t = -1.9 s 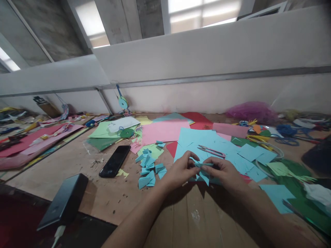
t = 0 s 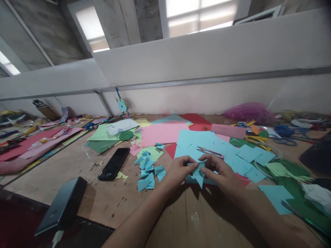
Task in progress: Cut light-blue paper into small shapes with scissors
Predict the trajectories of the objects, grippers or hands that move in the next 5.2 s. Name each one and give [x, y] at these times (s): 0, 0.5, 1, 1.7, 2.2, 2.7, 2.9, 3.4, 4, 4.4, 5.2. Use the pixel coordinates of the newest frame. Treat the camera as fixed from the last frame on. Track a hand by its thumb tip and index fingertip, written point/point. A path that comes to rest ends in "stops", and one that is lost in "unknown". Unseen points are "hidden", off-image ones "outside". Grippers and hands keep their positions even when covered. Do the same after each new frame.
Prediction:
small folded light-blue paper piece: [199, 172] [197, 167] [200, 167] [202, 166] [199, 163] [200, 164] [197, 164] [196, 162] [198, 160] [198, 160] [200, 163]
left hand: [200, 164]/[197, 167] [199, 161]/[194, 166] [199, 163]/[199, 166] [200, 164]/[203, 167] [198, 160]/[197, 164] [200, 162]/[197, 165] [199, 159]/[196, 163] [197, 157]/[193, 161] [201, 161]/[194, 164] [200, 160]/[194, 163] [201, 165]/[197, 164]
right hand: [202, 169]/[199, 162] [200, 171]/[199, 174] [202, 168]/[205, 173] [203, 168]/[209, 172] [202, 165]/[205, 164] [203, 163]/[206, 168] [201, 164]/[203, 170] [201, 166]/[202, 169] [204, 163]/[206, 164] stops

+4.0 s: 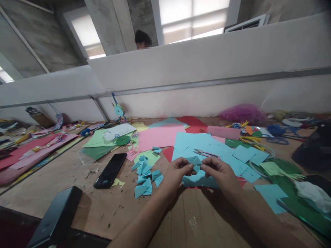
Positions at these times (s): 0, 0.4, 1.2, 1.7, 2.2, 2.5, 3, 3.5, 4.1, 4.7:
small folded light-blue paper piece: [194, 163] [194, 163] [196, 166] [196, 168] [198, 166] [196, 166] [196, 166] [198, 166] [199, 169] [198, 171]
left hand: [197, 164]/[191, 167] [196, 163]/[191, 166] [197, 168]/[193, 167] [195, 169]/[193, 166] [196, 168]/[198, 168] [197, 165]/[195, 169] [199, 168]/[193, 168] [198, 166]/[195, 171] [198, 167]/[196, 171] [201, 174]/[199, 181]

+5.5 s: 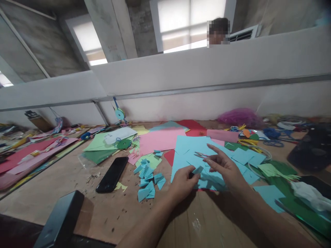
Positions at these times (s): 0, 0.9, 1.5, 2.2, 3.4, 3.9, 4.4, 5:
small folded light-blue paper piece: [198, 171] [195, 171] [196, 172] [158, 153] hidden hidden hidden hidden
pink thread-snip scissors: [206, 156] [206, 156] [206, 156] [206, 156] [206, 156] [218, 156] hidden hidden
wide light-blue paper strip: hidden hidden hidden hidden [199, 167] [198, 166] [203, 165] [188, 155]
left hand: [199, 175]/[196, 181] [197, 173]/[197, 178] [197, 174]/[198, 173] [155, 163]/[161, 153] [192, 168]/[194, 163] [187, 166]/[189, 166] [193, 172]/[193, 158] [187, 151]/[190, 154]
right hand: [208, 160]/[207, 145] [197, 168]/[199, 169] [199, 169]/[200, 172] [205, 162]/[203, 165] [219, 155]/[216, 153] [215, 164]/[213, 155] [213, 159]/[210, 157] [210, 162]/[205, 156]

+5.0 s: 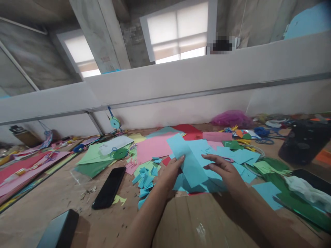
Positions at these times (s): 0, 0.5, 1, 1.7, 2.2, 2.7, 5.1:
wide light-blue paper strip: [187, 160] [195, 162] [195, 163] [192, 163] [188, 157] [186, 158] [181, 154]
left hand: [186, 156]/[188, 158] [178, 150]/[195, 154] [190, 160]/[191, 157] [192, 159]/[190, 161] [190, 158]/[187, 161] [185, 156]/[183, 160] [181, 153]/[179, 158]
right hand: [209, 164]/[204, 159] [203, 167]/[200, 164] [202, 170]/[199, 173] [204, 165]/[206, 171] [225, 159]/[218, 156] [220, 160]/[214, 157] unknown

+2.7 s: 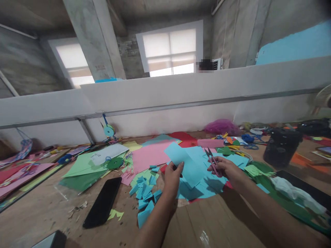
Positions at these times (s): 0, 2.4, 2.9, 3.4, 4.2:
pink thread-snip scissors: [213, 161] hidden hidden [205, 172] [207, 172]

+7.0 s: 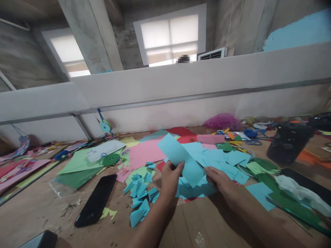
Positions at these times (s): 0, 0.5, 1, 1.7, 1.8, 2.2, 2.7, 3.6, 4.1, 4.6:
right hand: [204, 167]/[212, 179] [204, 168]/[211, 179] [204, 168]/[210, 180] [204, 168]/[209, 179] [204, 168]/[210, 179] [204, 168]/[209, 178] [206, 167]/[208, 180] [208, 169]/[203, 170] [206, 170]/[204, 172] [207, 174]/[204, 171]

